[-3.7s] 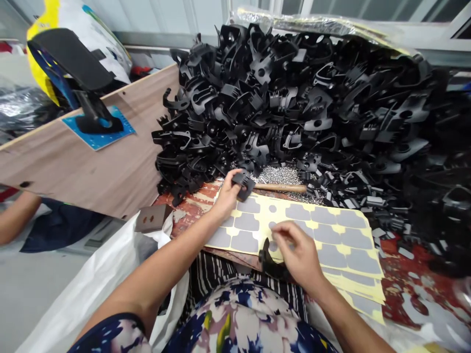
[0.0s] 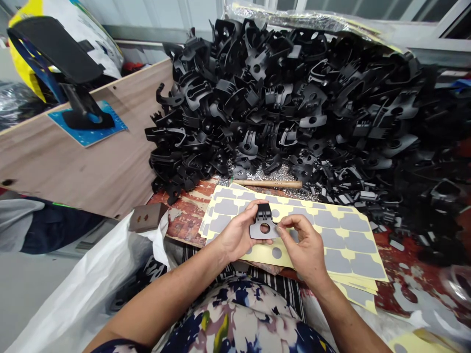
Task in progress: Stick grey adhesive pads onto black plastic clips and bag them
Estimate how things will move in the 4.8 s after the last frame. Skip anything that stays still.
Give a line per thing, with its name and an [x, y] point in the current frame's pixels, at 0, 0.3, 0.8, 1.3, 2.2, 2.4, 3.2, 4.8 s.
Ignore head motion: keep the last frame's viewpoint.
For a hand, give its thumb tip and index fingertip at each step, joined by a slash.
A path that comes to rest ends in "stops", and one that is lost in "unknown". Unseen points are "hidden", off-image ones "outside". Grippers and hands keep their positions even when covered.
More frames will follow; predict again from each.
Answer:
black plastic clip: [263, 222] [262, 222] [247, 245] hidden hidden hidden hidden hidden
black plastic clip: hidden hidden hidden [310, 169] [256, 201] [255, 199] [258, 216] hidden
grey adhesive pad: [263, 229] [263, 230] [251, 257] hidden hidden hidden hidden hidden
grey adhesive pad: [243, 218] [243, 218] [243, 218] [243, 218] [249, 247] [261, 247] [259, 225] hidden
left hand: [258, 205]/[266, 203] [262, 211]/[265, 203] [237, 245]/[242, 220] unknown
right hand: [279, 226]/[282, 226] [278, 227]/[280, 227] [269, 233]/[271, 219] [313, 167]/[310, 160] [264, 263]/[256, 255] [276, 241]/[276, 235] [274, 218]/[278, 217] [283, 161]/[278, 163]

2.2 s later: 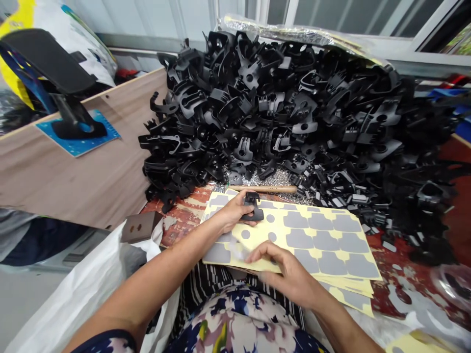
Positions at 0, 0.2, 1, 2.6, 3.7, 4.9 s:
black plastic clip: [252, 207] [252, 205] [254, 223] hidden hidden hidden
black plastic clip: hidden hidden hidden hidden [228, 204] [248, 218]
grey adhesive pad: [246, 254] [258, 254] [256, 231] hidden hidden hidden
grey adhesive pad: [247, 216] [247, 216] [247, 216] [247, 216] [245, 244] [252, 233]
left hand: [260, 209]/[256, 195] [260, 209]/[254, 195] [249, 205]/[257, 205] unknown
right hand: [261, 270]/[253, 262] [273, 247]/[273, 242] [270, 224]/[274, 223] [278, 166]/[273, 168] [266, 237]/[263, 231] [262, 227]/[256, 222]

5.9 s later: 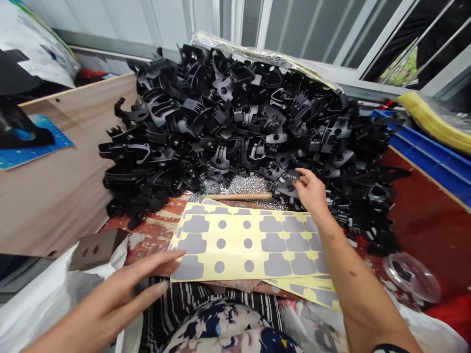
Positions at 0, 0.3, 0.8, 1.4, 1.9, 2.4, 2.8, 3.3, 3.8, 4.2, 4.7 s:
black plastic clip: [293, 178] [232, 230] [224, 221] [221, 219] [220, 236] [221, 235] [223, 234] [113, 265] hidden hidden hidden
black plastic clip: hidden hidden hidden hidden hidden hidden hidden hidden [277, 182] [211, 224] [206, 212]
grey adhesive pad: [188, 268] [188, 268] [188, 268] [207, 270] [224, 244] [224, 244] [225, 250] hidden hidden hidden hidden
grey adhesive pad: [192, 243] [192, 243] [192, 243] [192, 243] [192, 243] [192, 243] [192, 243] [192, 243] [192, 243] [186, 245] [179, 247]
left hand: [167, 282]/[180, 249] [239, 240]/[237, 205] [228, 225]/[231, 209] [227, 223]/[226, 207] [217, 218]/[227, 217] [217, 219]/[226, 216] [233, 240]/[225, 219] [142, 260]/[153, 236] unknown
right hand: [294, 182]/[294, 171] [242, 228]/[233, 209] [210, 276]/[196, 279] [223, 267]/[223, 264] [239, 235]/[244, 232] [239, 235]/[243, 234] [239, 241]/[237, 236] [253, 212]/[251, 212] [281, 177]/[279, 176] [239, 239]/[224, 235] [202, 271]/[190, 270]

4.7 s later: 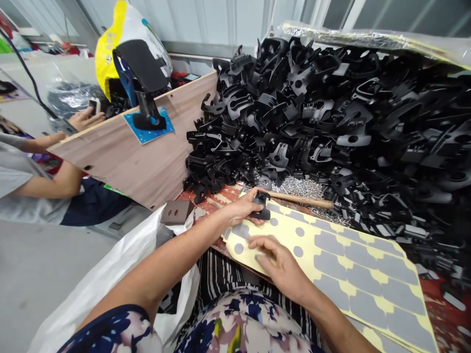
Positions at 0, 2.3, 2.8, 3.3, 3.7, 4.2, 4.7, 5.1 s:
black plastic clip: hidden hidden hidden [242, 252] [264, 259] [256, 254] [237, 219] [251, 227]
grey adhesive pad: [250, 214] [250, 214] [250, 214] [250, 214] [250, 214] [250, 214] [273, 226] [260, 236]
yellow sheet of grey pads: [313, 257] [241, 223] [261, 237] [276, 248] [319, 261] stops
left hand: [268, 209]/[267, 193] [198, 254]/[212, 225] unknown

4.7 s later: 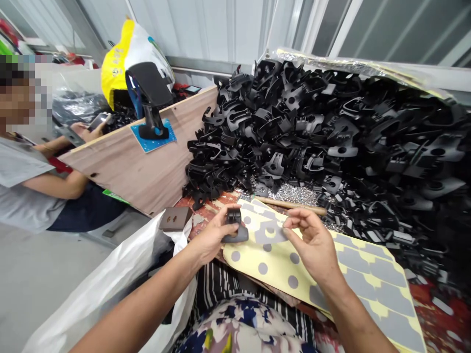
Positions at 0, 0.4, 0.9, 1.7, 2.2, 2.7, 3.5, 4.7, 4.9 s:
black plastic clip: [235, 226] [248, 234] [250, 236] [109, 263] hidden hidden hidden hidden hidden
grey adhesive pad: [269, 232] [257, 243] [254, 244] hidden hidden hidden hidden hidden hidden
yellow sheet of grey pads: [311, 265] [311, 265] [311, 265] [311, 265] [311, 265] [311, 265] [285, 254] [258, 236] [258, 236]
left hand: [242, 227]/[240, 210] [248, 226]/[251, 214] [249, 228]/[253, 219] [95, 288]/[112, 240] unknown
right hand: [283, 226]/[289, 214] [267, 235]/[271, 225] [264, 237]/[266, 228] unknown

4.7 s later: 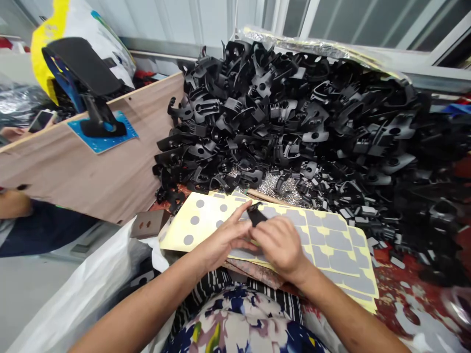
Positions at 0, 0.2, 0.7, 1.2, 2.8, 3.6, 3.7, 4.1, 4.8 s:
black plastic clip: [256, 215] [248, 214] [257, 220] [258, 229] hidden hidden hidden hidden hidden
black plastic clip: hidden hidden hidden hidden [289, 190] [279, 223] [280, 222] [274, 233] [272, 232]
grey adhesive pad: [279, 266] [279, 266] [234, 272] [259, 238] hidden hidden hidden hidden hidden
grey adhesive pad: [272, 255] [272, 255] [272, 255] [272, 255] [272, 255] [272, 257] [266, 295] [276, 242] [271, 241]
left hand: [252, 222]/[251, 203] [257, 219]/[249, 198] [266, 223]/[261, 205] [254, 214]/[261, 211] unknown
right hand: [261, 233]/[248, 232] [270, 255]/[258, 246] [258, 291]/[248, 281] [273, 234]/[277, 228] [288, 200]/[281, 198] [289, 286]/[282, 282] [296, 287]/[291, 278] [290, 239]/[293, 233] [286, 236]/[288, 235]

